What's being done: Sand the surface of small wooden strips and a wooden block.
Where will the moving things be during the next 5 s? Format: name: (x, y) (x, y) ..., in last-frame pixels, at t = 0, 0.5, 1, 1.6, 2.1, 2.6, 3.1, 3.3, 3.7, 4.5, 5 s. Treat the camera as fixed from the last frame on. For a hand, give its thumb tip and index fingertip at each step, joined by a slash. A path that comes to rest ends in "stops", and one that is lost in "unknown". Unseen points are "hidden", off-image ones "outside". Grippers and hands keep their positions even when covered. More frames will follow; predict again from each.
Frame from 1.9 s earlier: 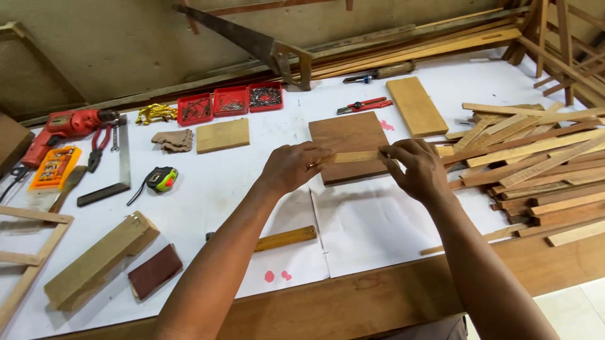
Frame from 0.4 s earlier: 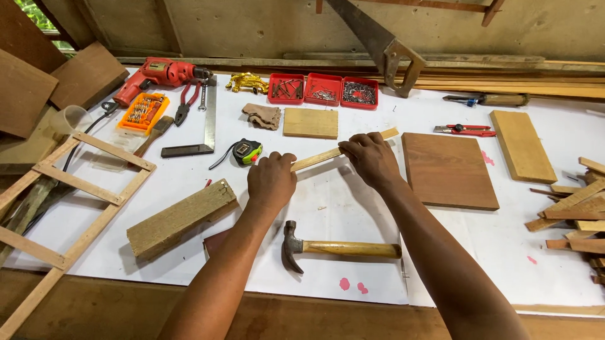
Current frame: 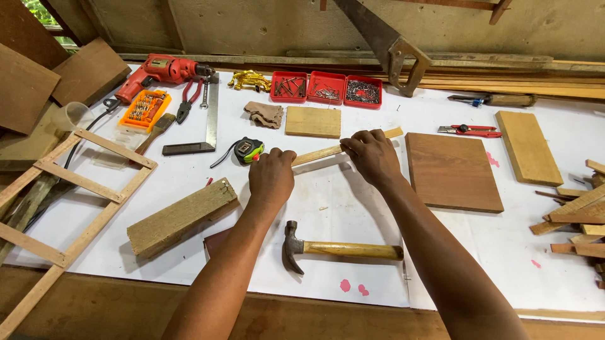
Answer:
yellowish wooden strip: (328, 152) (326, 155) (481, 141) stops
left hand: (286, 167)/(291, 156) (285, 168)/(288, 168) (342, 176)/(340, 162) (532, 226)/(539, 210) outside outside outside outside outside outside outside
right hand: (346, 150)/(344, 142) (342, 152)/(339, 148) (381, 166)/(380, 153) (555, 232)/(564, 217) outside outside outside outside outside outside outside

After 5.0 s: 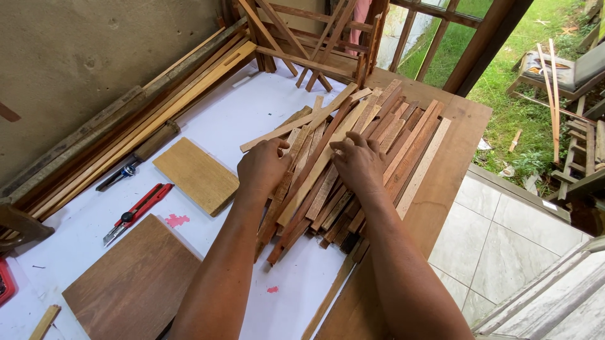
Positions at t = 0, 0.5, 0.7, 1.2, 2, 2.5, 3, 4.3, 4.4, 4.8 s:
pale wooden strip: hidden hidden hidden (303, 155) (321, 146) (306, 148) (209, 226) outside outside outside
left hand: (291, 159)/(285, 148) (313, 174)/(303, 160) (311, 172)/(307, 158) (304, 180)/(287, 168) (305, 168)/(304, 153) (287, 164)/(286, 150) (188, 251)/(186, 233) outside outside outside
right hand: (331, 157)/(333, 145) (330, 164)/(335, 155) (335, 161)/(336, 152) (315, 165)/(314, 160) (320, 156)/(324, 133) (312, 159)/(316, 136) (231, 216)/(225, 200) outside outside outside

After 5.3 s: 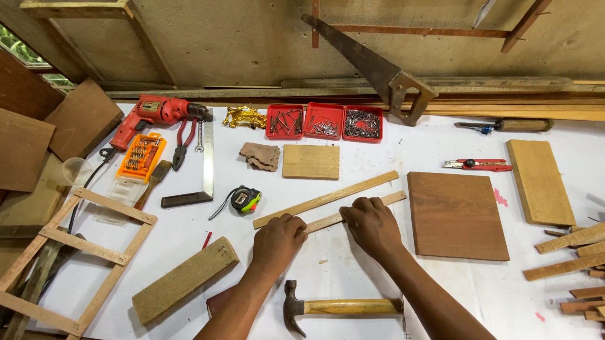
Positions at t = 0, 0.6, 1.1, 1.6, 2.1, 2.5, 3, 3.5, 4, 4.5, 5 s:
pale wooden strip: (331, 220) (329, 228) (326, 227) (326, 229) (324, 231) (324, 231) (324, 231) (311, 235) (440, 225) stops
square brown wooden board: (457, 215) (457, 215) (457, 215) (457, 215) (457, 215) (455, 223) (444, 235) (444, 235) (444, 235) (442, 229) (446, 226)
left hand: (306, 236)/(301, 230) (303, 239)/(299, 233) (303, 234)/(301, 228) (302, 236)/(300, 228) (408, 248)/(400, 222) (435, 252)/(417, 221) (388, 238)/(375, 219) (295, 235)/(289, 232) (415, 221)/(411, 215) (418, 233)/(402, 212) (414, 233)/(413, 212)
right hand: (346, 219)/(344, 212) (348, 226)/(343, 220) (343, 225)/(340, 218) (342, 228)/(339, 224) (421, 228)/(425, 210) (449, 239)/(481, 223) (417, 239)/(440, 209) (325, 231)/(320, 226) (450, 228)/(450, 215) (453, 229)/(470, 208) (460, 227)/(476, 209)

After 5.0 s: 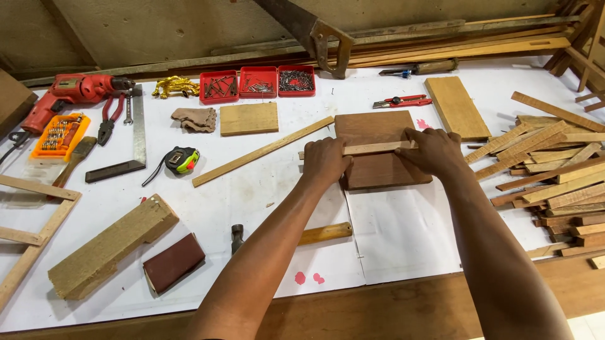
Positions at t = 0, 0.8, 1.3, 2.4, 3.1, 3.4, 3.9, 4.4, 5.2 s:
pale wooden strip: (376, 147) (290, 163) (286, 160) (278, 169) (286, 160) stops
square brown wooden board: (381, 151) (296, 165) stops
dark red sanding block: (174, 263) (174, 263) (174, 263) (180, 241) (294, 136) (285, 160) (351, 147) (274, 156) (309, 155)
left hand: (352, 161)/(349, 141) (268, 178)/(256, 161) (258, 174)/(251, 158) (170, 261)/(162, 255) (283, 193)/(268, 162) (282, 199)/(267, 170) (294, 205)/(265, 165) (282, 204)/(260, 156) (287, 202)/(260, 166)
right hand: (395, 152)/(407, 135) (310, 166)/(324, 150) (303, 173)/(308, 146) (185, 254)/(177, 248) (295, 146)/(290, 133) (289, 175)/(286, 159) (359, 156)/(352, 144) (276, 175)/(271, 159) (313, 166)/(310, 153)

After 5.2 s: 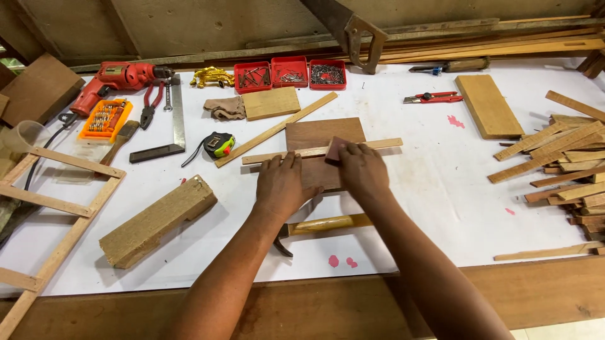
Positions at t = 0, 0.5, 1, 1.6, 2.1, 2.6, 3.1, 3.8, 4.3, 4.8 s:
dark red sanding block: (338, 150) (341, 149) (343, 148) (356, 147) (314, 155) (351, 149) (319, 155) (375, 146) (313, 155) (383, 146)
right hand: (347, 159)/(343, 147) (347, 161)/(342, 144) (352, 159)/(349, 146) (365, 159)/(361, 141) (323, 166)/(320, 151) (360, 164)/(355, 147) (326, 164)/(322, 154) (388, 157)/(379, 147) (318, 172)/(309, 163) (396, 158)/(386, 144)

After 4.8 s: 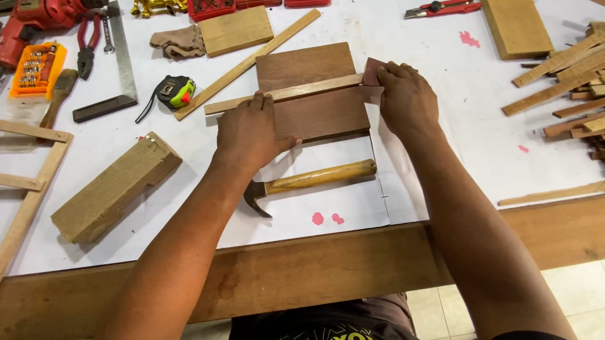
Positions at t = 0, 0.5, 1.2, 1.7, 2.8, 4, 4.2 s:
dark red sanding block: (375, 73) (289, 91) (361, 75) (300, 90) (315, 87) (371, 75) (365, 77)
right hand: (390, 88)/(378, 71) (292, 106)/(295, 95) (373, 86)/(366, 80) (304, 101)/(308, 95) (324, 97)/(319, 85) (388, 88)/(373, 75) (379, 85)/(368, 76)

